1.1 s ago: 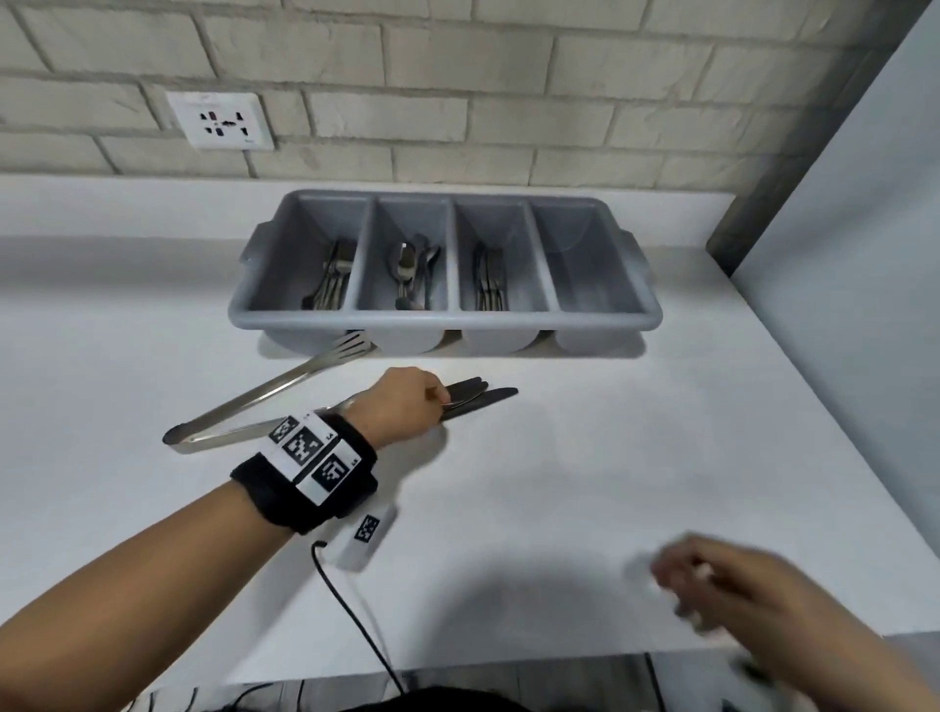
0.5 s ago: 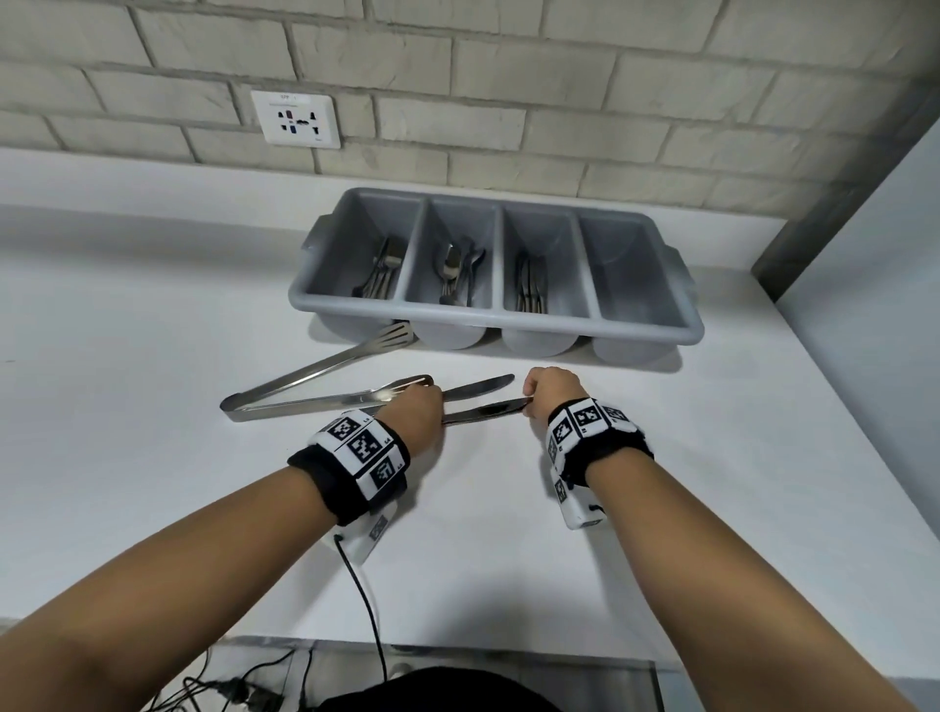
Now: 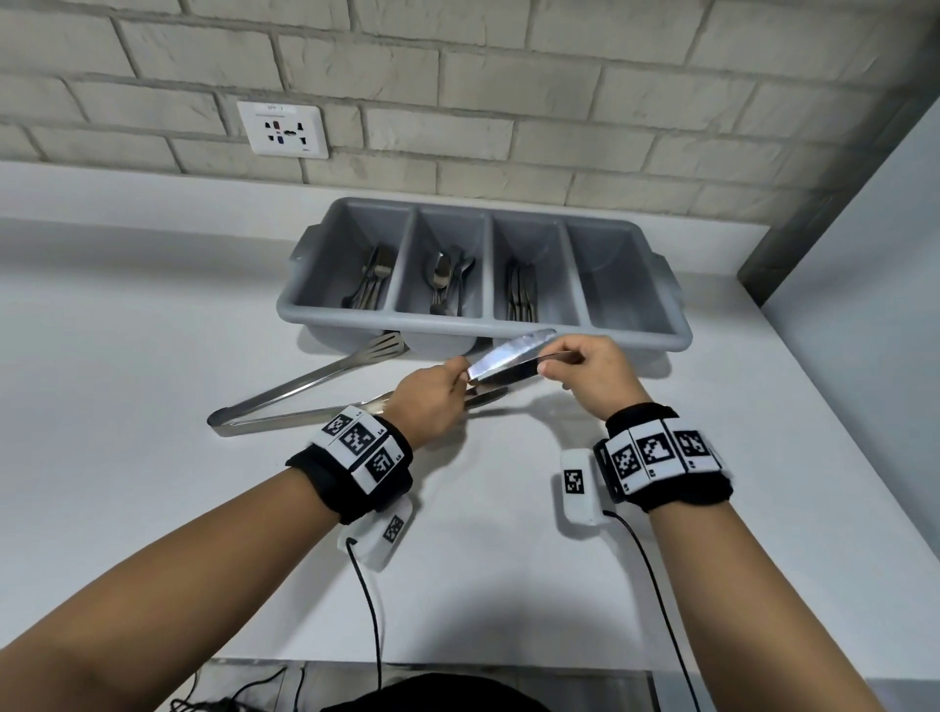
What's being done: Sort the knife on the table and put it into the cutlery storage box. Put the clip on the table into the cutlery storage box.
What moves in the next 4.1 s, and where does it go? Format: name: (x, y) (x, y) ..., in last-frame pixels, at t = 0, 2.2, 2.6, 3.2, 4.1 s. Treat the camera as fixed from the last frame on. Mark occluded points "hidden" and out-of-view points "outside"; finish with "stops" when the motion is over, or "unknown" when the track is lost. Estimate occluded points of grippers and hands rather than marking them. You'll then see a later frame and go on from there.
metal tongs: (304, 391) (304, 391) (321, 391) (344, 392) (426, 255)
bunch of steel table knives: (496, 366) hidden (515, 292) stops
single steel table knife: (476, 401) (476, 401) (476, 401) (397, 418) (552, 292)

